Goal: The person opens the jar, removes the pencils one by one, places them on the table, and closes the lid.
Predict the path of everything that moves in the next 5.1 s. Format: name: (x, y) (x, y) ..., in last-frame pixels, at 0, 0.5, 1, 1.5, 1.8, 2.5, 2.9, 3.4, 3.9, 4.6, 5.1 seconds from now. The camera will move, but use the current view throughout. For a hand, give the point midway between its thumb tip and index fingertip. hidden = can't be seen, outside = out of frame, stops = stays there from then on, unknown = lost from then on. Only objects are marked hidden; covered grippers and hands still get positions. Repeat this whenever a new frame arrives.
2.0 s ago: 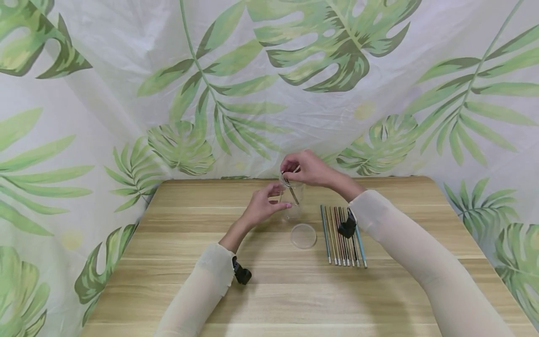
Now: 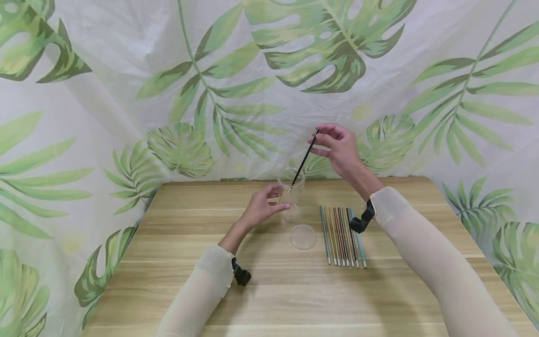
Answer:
black pencil with white eraser: (303, 162) (312, 151) (328, 152) (339, 170) (342, 181) (351, 207) (355, 219) (364, 229) (365, 231) (362, 237) (359, 235)
right hand: (304, 132) (320, 122) (336, 121) (344, 134) (344, 144) (347, 174) (350, 189) (350, 198) (349, 204) (346, 208) (345, 210)

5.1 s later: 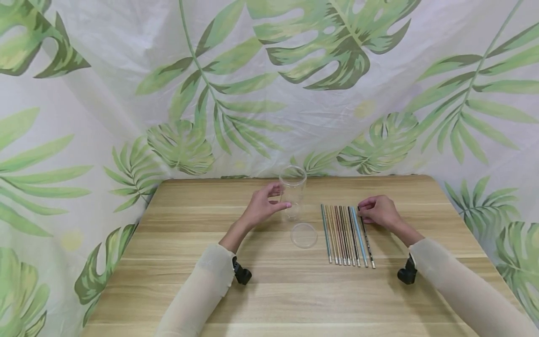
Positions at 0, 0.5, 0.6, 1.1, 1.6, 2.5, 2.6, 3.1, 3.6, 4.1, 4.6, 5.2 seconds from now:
round clear plastic lid: (304, 235) (304, 235) (304, 235) (304, 235) (304, 235) (304, 235) (304, 235) (307, 234) (317, 216) (321, 195) (314, 178) (301, 172)
right hand: (347, 209) (346, 207) (345, 205) (321, 211) (303, 227) (294, 234) (295, 234) (300, 230) (310, 215) (313, 197) (307, 181) (294, 172)

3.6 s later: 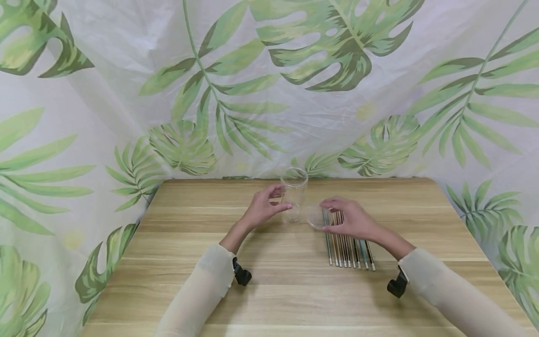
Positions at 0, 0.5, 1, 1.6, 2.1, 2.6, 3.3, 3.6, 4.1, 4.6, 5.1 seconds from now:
round clear plastic lid: (318, 217) (322, 196) (315, 179) (303, 173) (297, 174) stops
right hand: (311, 216) (314, 198) (308, 182) (295, 173) (288, 175) (287, 176) (289, 172) (290, 174) (290, 177) (291, 170) (291, 171)

